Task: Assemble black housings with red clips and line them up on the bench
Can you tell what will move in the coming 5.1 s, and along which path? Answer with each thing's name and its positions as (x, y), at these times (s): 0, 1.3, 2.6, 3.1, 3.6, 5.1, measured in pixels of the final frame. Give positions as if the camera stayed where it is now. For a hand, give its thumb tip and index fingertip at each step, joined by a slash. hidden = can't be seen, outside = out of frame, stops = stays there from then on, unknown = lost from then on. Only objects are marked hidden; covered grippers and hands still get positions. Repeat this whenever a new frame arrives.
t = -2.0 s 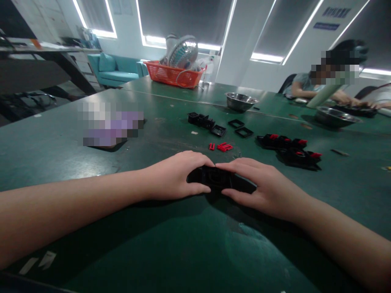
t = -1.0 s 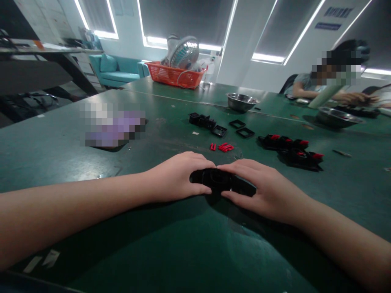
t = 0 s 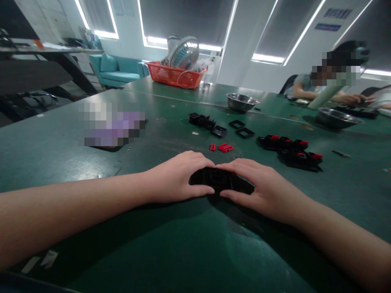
right hand: (223, 192)/(214, 172) (223, 194)/(213, 172) (222, 201)/(212, 175) (223, 199)/(212, 176) (225, 198)/(213, 176) (225, 193)/(214, 170)

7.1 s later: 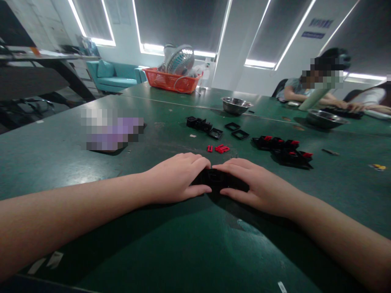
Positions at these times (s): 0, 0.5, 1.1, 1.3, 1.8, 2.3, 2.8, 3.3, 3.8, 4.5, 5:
black plastic housing: (216, 180) (215, 180) (215, 180) (215, 180) (215, 180) (215, 181) (214, 179) (214, 179) (214, 180) (207, 169) (209, 176)
right hand: (223, 191)/(211, 171) (223, 190)/(211, 172) (222, 190)/(211, 175) (221, 191)/(212, 175) (220, 188)/(211, 177) (219, 190)/(213, 179) (219, 191)/(213, 179) (218, 190)/(213, 178) (219, 190)/(213, 178) (218, 189)/(211, 175) (216, 185)/(210, 177)

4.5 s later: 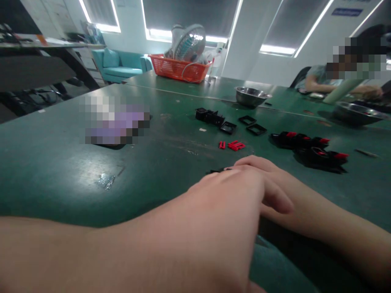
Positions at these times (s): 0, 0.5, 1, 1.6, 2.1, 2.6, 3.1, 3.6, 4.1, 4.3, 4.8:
black plastic housing: (222, 171) (224, 179) (225, 179) (226, 179) (224, 180) (226, 176) stops
small red clip: (222, 145) (222, 145) (222, 145) (222, 145) (222, 145) (222, 145) (222, 145) (222, 145) (222, 146) (223, 148) (227, 153)
right hand: (236, 195)/(226, 177) (232, 190)/(223, 179) (233, 196)/(224, 181) (248, 168)/(235, 159) (231, 157)/(214, 144) (235, 162)/(218, 148) (247, 164)/(228, 158) (242, 160)/(227, 154) (232, 164)/(218, 152) (233, 163)/(222, 156) (237, 161)/(221, 152)

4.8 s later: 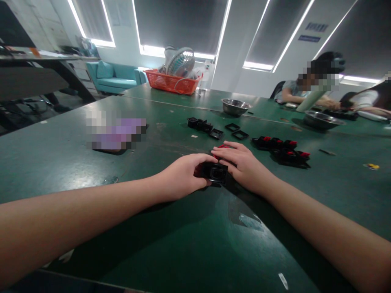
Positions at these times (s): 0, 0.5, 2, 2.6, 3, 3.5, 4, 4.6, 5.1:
small red clip: (215, 155) hidden (220, 160) (221, 160) (222, 160) (221, 162) stops
right hand: (222, 160)/(210, 154) (223, 163)/(211, 163) (221, 162)/(220, 163) (222, 162)/(222, 163) (221, 162)/(224, 163) (222, 165)/(223, 165) (220, 164)/(216, 161) (220, 165)/(218, 163) (221, 165)/(220, 163)

